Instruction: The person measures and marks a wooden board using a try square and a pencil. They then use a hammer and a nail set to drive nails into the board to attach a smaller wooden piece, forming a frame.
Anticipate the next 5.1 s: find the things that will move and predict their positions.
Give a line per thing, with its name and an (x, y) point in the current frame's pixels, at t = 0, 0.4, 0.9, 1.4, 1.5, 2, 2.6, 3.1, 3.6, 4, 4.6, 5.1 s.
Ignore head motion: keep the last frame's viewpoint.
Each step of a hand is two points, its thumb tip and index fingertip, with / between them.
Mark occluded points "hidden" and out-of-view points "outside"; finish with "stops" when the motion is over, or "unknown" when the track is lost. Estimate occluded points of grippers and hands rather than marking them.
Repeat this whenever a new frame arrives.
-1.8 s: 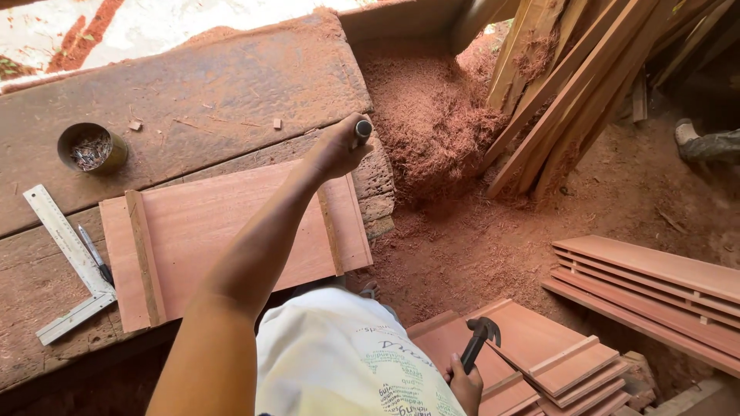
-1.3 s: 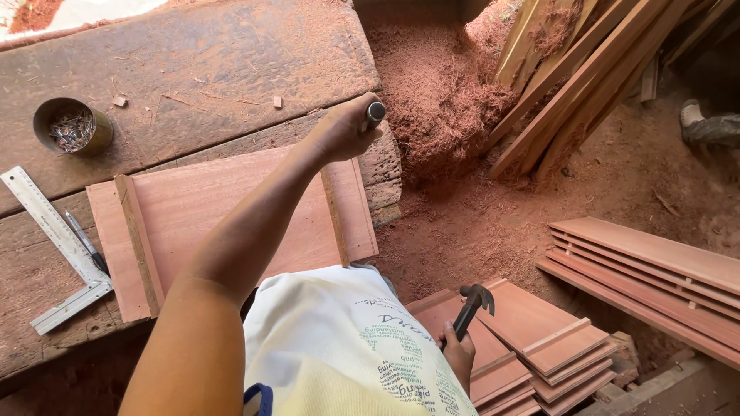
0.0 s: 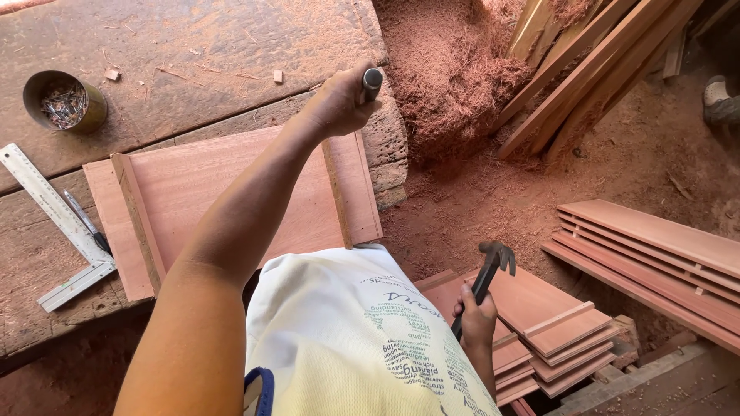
claw hammer with black handle: (484, 278) (482, 245) (471, 242) (474, 249) (474, 249) (477, 255) (500, 192) (422, 97) (405, 132) (459, 242) (465, 268) (463, 256)
chisel with metal-capped handle: (370, 82) (365, 91) (373, 86) (373, 90) (375, 91) (377, 85) (379, 86) (377, 92) (374, 84) (371, 77) (374, 77) (381, 94)
right hand: (466, 286)/(465, 286) (463, 255)/(466, 247) (451, 257)/(454, 248) (455, 261)/(457, 253) (454, 261)/(456, 253) (456, 266)/(458, 260) (475, 204)/(504, 170) (416, 149)/(445, 108) (409, 177)/(427, 135) (446, 261)/(472, 233) (451, 287)/(476, 263) (448, 277)/(473, 251)

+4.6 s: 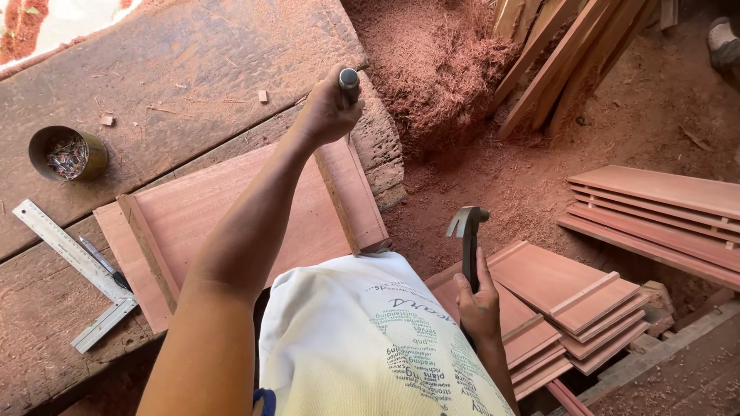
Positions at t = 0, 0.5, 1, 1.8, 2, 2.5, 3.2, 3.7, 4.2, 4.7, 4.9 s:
claw hammer with black handle: (469, 254) (465, 243) (459, 192) (450, 134) (461, 121) (393, 129) (437, 202) (469, 224) (463, 225) (457, 215) (451, 203)
chisel with metal-capped handle: (348, 83) (357, 98) (354, 108) (354, 108) (354, 109) (351, 100) (347, 88) (348, 90) (350, 92) (357, 109) (357, 112)
left hand: (361, 103)/(357, 86) (364, 113)/(359, 96) (360, 120)/(357, 107) (363, 121)/(357, 105) (363, 121)/(359, 106) (362, 122)/(366, 88) (367, 105)/(350, 90) (367, 108)/(353, 93) (364, 108)/(352, 96) (365, 123)/(358, 104) (365, 123)/(359, 106)
right hand: (458, 275)/(479, 248) (453, 266)/(474, 236) (449, 213)/(471, 172) (437, 168)/(468, 115) (441, 163)/(478, 111) (401, 180)/(413, 128) (428, 227)/(446, 189) (455, 245)/(479, 215) (451, 245)/(473, 216) (446, 235)/(467, 204) (441, 223)/(463, 191)

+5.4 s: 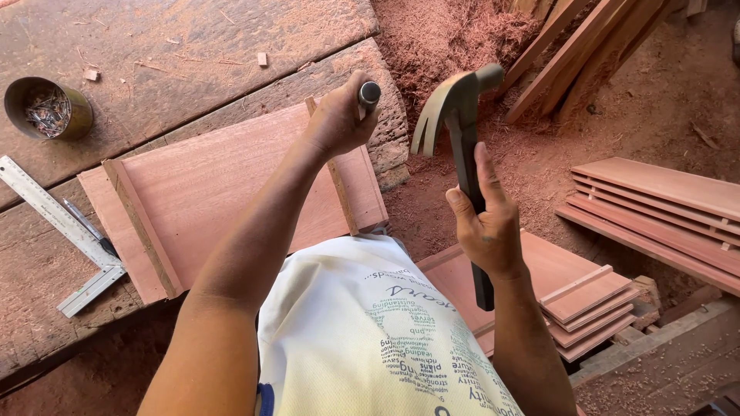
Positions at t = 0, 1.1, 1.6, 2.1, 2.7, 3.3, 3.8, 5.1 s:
claw hammer with black handle: (466, 164) (405, 142) (421, 189) (475, 247) (467, 247) (468, 247) (468, 247) (400, 147)
chisel with metal-capped handle: (368, 97) hidden (357, 100) (358, 75) (360, 73) (359, 75) (368, 83) hidden
left hand: (374, 109)/(370, 92) (376, 114)/(375, 84) (371, 109)/(364, 94) (376, 96)/(365, 75) (378, 94)/(364, 73) (377, 98)/(367, 70) (382, 104)/(372, 87) (378, 124)/(380, 106)
right hand: (450, 193)/(480, 147) (409, 184)/(422, 137) (416, 219)/(433, 177) (460, 266)/(483, 241) (455, 268)/(479, 243) (455, 267)/(478, 243) (455, 268)/(476, 243) (410, 188)/(424, 152)

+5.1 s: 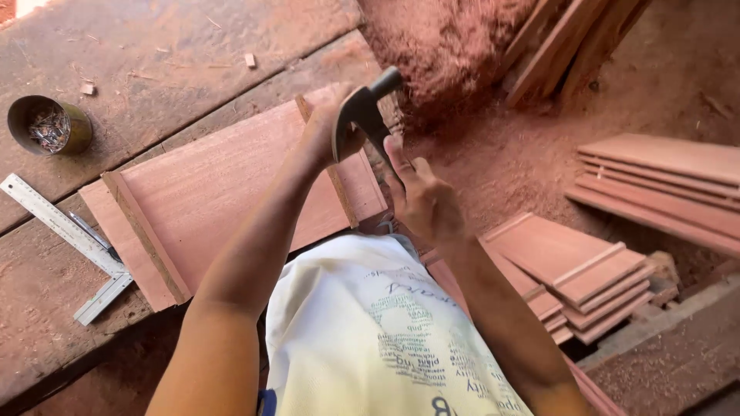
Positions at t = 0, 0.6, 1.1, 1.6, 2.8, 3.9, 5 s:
claw hammer with black handle: (382, 141) (395, 173) (465, 213) (454, 215) (522, 121) (409, 155) (425, 140)
chisel with metal-capped handle: hidden hidden (337, 87) (338, 84) (347, 104) (337, 100) (341, 97)
left hand: (362, 121)/(361, 103) (365, 139)/(363, 115) (353, 110)/(341, 84) (350, 107)/(340, 88) (353, 113)/(348, 96) (358, 119)/(348, 96) (361, 86)/(355, 100)
right hand: (396, 181)/(405, 144) (396, 202)/(407, 158) (452, 234)/(475, 201) (443, 239)/(464, 206) (494, 162)/(554, 110) (408, 191)/(435, 147) (414, 179)/(442, 125)

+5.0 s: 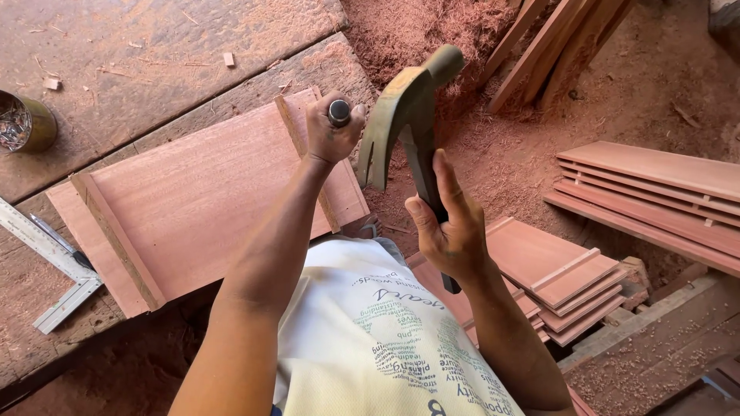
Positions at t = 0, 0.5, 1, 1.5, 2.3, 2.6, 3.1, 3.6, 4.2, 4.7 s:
claw hammer with black handle: (423, 165) (412, 160) (375, 170) (458, 220) (457, 225) (453, 222) (430, 198) (424, 194) (554, 202) (370, 167)
chisel with metal-capped handle: (339, 113) (341, 115) (334, 100) (327, 86) (327, 97) (330, 101) (344, 121) (343, 125) (344, 132) hidden
left hand: (359, 102)/(352, 116) (365, 108)/(361, 100) (361, 127)/(352, 124) (345, 71)/(338, 92) (353, 88)/(343, 110) (355, 95)/(345, 112) (362, 113)/(353, 124) (363, 120)/(352, 128) (364, 126)/(352, 134) (360, 135)/(351, 129)
right hand: (410, 203)/(440, 152) (401, 185)/(410, 140) (389, 207)/(402, 167) (444, 240)/(470, 206) (445, 250)/(469, 215) (442, 246)/(466, 211) (420, 225)/(441, 182) (414, 220)/(433, 177) (437, 222)/(458, 184) (384, 210)/(394, 170)

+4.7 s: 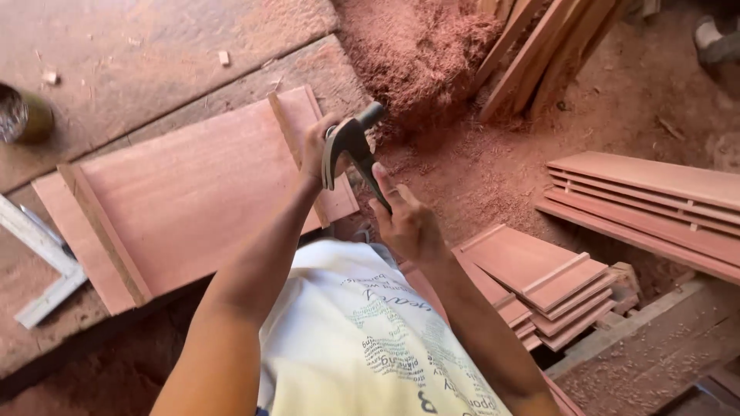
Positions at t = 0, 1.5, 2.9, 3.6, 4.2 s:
claw hammer with black handle: (364, 165) (431, 255) (446, 242) (433, 218) (403, 164)
chisel with metal-capped handle: hidden (259, 181) (300, 68) (310, 102) (318, 113)
reddish wooden board with two cross strips: (199, 196) (184, 190) stops
left hand: (355, 137)/(347, 131) (290, 155)/(274, 146) (330, 61)/(322, 79) (337, 99)/(324, 108) (343, 111)/(327, 119)
right hand: (377, 208)/(388, 168) (423, 276)/(440, 253) (439, 269)/(456, 240) (430, 245)/(445, 216) (398, 196)/(413, 146)

